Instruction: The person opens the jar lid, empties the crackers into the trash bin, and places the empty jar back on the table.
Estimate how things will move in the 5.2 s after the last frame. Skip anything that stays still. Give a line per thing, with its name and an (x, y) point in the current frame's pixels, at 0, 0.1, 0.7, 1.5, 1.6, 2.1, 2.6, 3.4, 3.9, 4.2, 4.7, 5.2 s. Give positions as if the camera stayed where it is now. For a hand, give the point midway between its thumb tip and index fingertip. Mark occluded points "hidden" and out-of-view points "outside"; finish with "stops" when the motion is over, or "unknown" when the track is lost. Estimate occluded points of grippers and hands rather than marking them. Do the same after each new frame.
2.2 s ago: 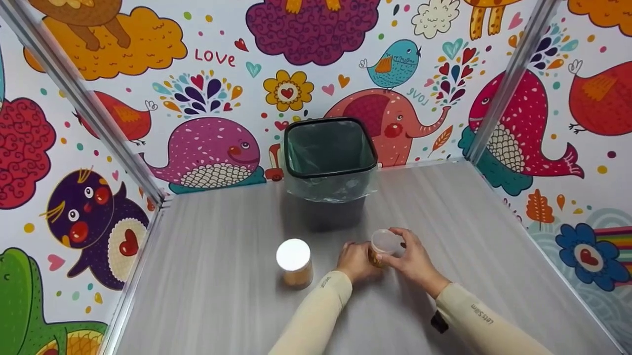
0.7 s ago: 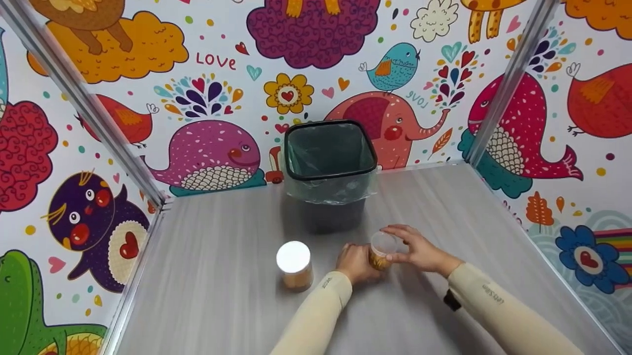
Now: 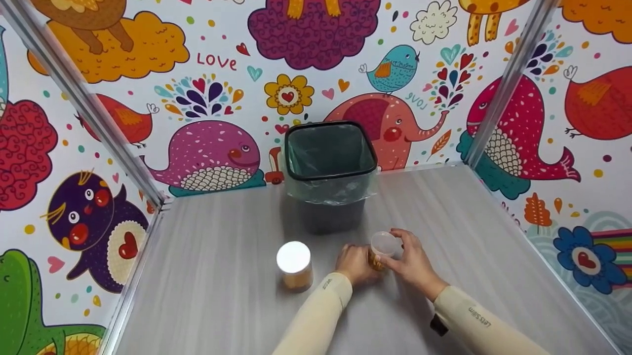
translucent round jar lid: (384, 243) (384, 242) (384, 242) (385, 242) (385, 242) (385, 242) (385, 242) (385, 242) (384, 240) (386, 241) (388, 238) (412, 225)
right hand: (384, 250) (384, 249) (384, 248) (384, 247) (384, 248) (383, 248) (382, 251) (382, 249) (382, 248) (382, 247) (385, 244) (407, 232)

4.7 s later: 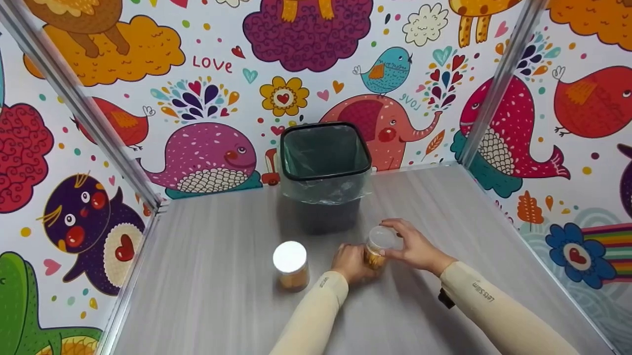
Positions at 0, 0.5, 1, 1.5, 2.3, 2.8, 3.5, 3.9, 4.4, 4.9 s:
translucent round jar lid: (383, 237) (407, 224) (414, 250) stops
right hand: (380, 242) (402, 231) (413, 253) (413, 256) (412, 255) (413, 223) (359, 167) stops

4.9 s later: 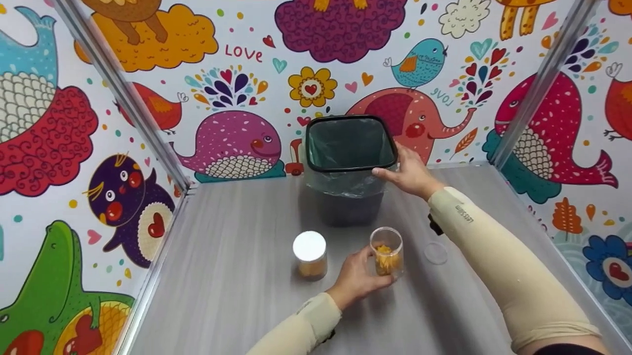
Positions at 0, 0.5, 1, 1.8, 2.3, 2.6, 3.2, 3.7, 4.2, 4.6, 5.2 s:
clear plastic jar: (386, 252) (308, 188) (304, 146) (319, 146) (324, 145) (327, 147) (326, 147) (325, 147) (323, 141) (321, 138) (357, 198)
bunch of yellow crackers: (386, 259) (308, 196) (297, 150) (312, 149) (321, 147) (337, 157) hidden hidden hidden hidden hidden
left hand: (388, 268) (315, 203) (293, 158) (300, 147) (306, 142) (312, 132) (310, 132) (309, 133) (304, 141) (310, 152) (358, 210)

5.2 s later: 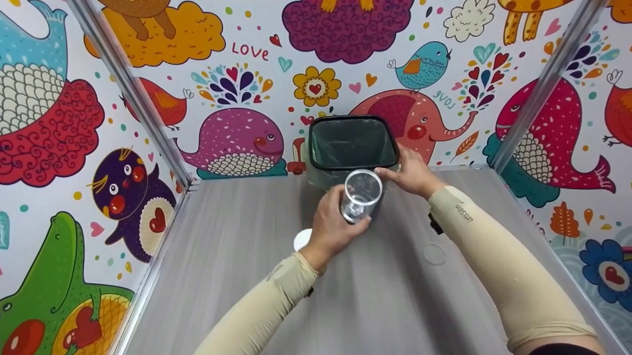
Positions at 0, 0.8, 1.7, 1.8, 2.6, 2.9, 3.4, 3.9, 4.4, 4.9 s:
clear plastic jar: (359, 196) (386, 251) (383, 256) stops
left hand: (360, 209) (383, 262) (381, 270) (381, 270) (334, 296) (293, 272) (304, 262) (311, 265) stops

